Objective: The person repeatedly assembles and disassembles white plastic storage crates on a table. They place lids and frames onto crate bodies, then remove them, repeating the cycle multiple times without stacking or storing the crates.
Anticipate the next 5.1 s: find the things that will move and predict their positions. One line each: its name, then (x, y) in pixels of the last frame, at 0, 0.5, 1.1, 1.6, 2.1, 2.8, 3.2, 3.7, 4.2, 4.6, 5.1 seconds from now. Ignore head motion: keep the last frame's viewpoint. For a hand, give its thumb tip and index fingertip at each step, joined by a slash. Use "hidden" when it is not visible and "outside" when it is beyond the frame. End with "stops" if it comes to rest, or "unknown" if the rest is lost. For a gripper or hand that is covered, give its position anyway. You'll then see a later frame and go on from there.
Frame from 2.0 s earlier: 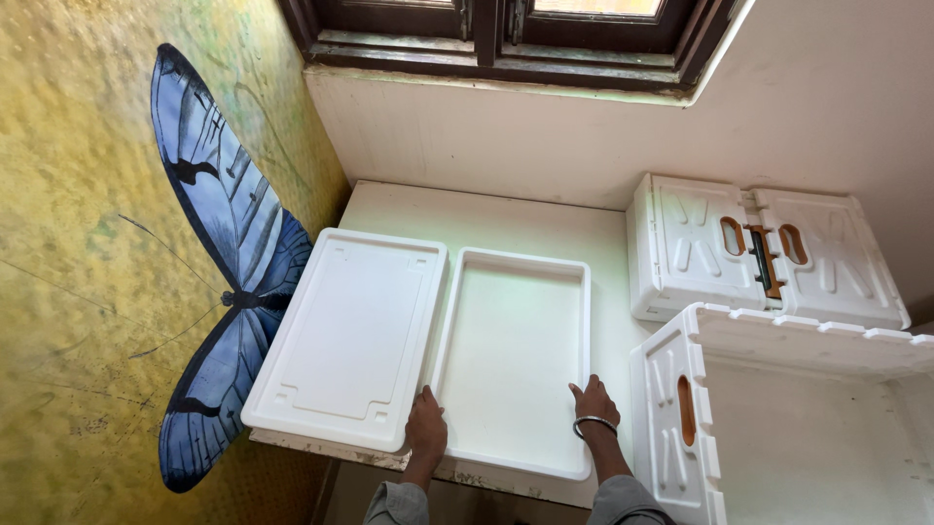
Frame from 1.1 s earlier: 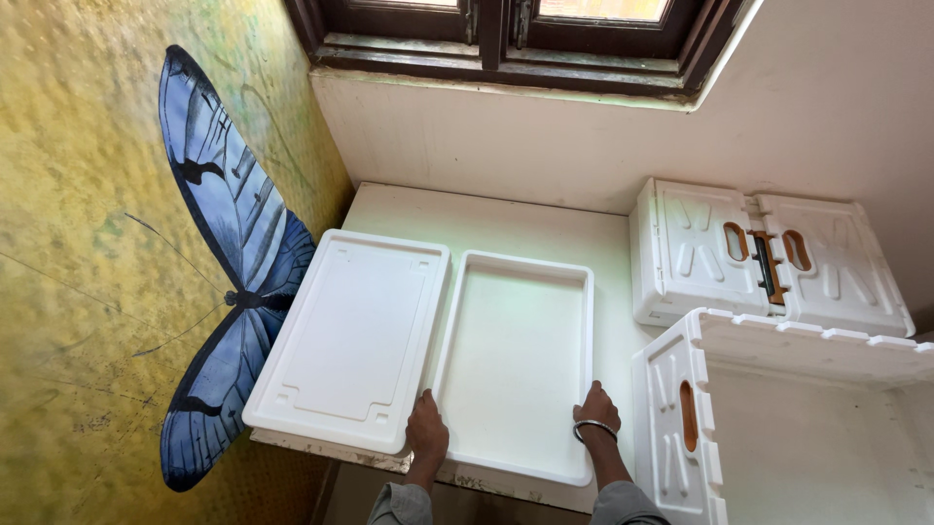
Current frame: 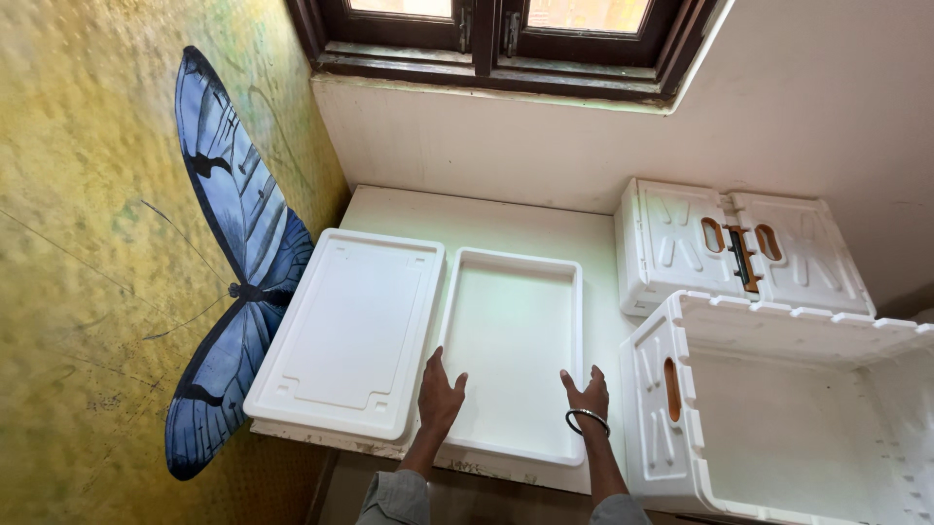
white foldable storage crate: (788, 416) (788, 416) (788, 416) (788, 416) (788, 416) (788, 416) (768, 422) (776, 423) (773, 429) stops
left hand: (465, 376)/(437, 348) (502, 359)/(501, 340) (613, 381)/(617, 359) (764, 437)/(747, 404) (784, 440)/(766, 410) (768, 356)/(758, 319) (755, 356)/(758, 308) (747, 357)/(765, 306) (725, 361)/(763, 309) (735, 355)/(762, 322) (731, 341)/(741, 310)
right hand: (558, 370)/(597, 363) (573, 388)/(605, 369) (697, 419)/(724, 399) (848, 462)/(868, 441) (859, 464)/(866, 449) (890, 455)/(901, 447) outside (933, 465)/outside (932, 461)/outside outside outside

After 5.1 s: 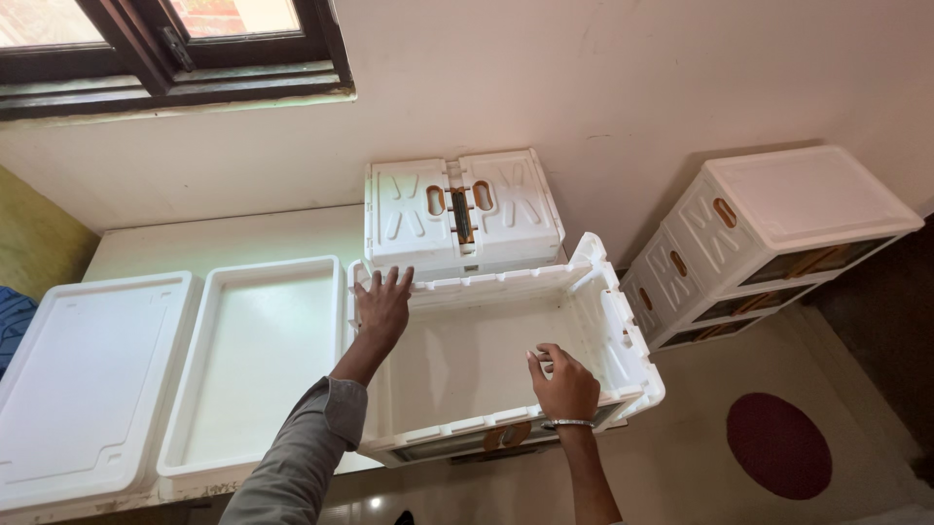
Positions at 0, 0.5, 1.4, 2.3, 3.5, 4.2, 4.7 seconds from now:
left hand: (405, 297)/(409, 267) (409, 346)/(414, 324) (409, 361)/(408, 331) (360, 348)/(354, 319) (365, 336)/(353, 340) (364, 334)/(351, 342) (350, 323)/(352, 341)
right hand: (531, 354)/(539, 351) (531, 354)/(539, 351) (533, 351)/(540, 354) (521, 340)/(530, 358) (472, 365)/(500, 327) (470, 357)/(492, 327) (494, 379)/(507, 345)

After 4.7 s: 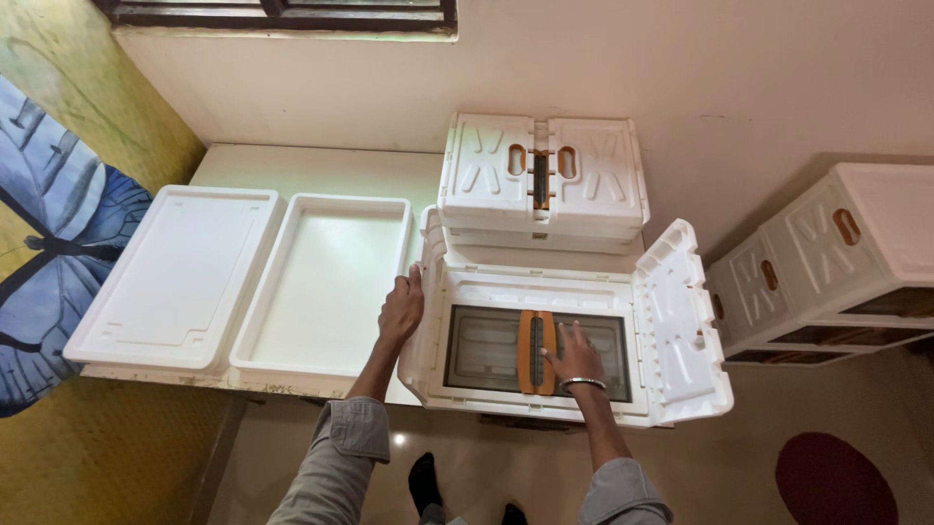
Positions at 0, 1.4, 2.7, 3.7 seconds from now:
left hand: (415, 267)/(412, 285) (519, 313)/(491, 310) (527, 341)/(507, 327) (515, 377)/(509, 337)
right hand: (542, 352)/(562, 323) (660, 333)/(667, 339) (634, 329)/(647, 331) (559, 346)/(586, 336)

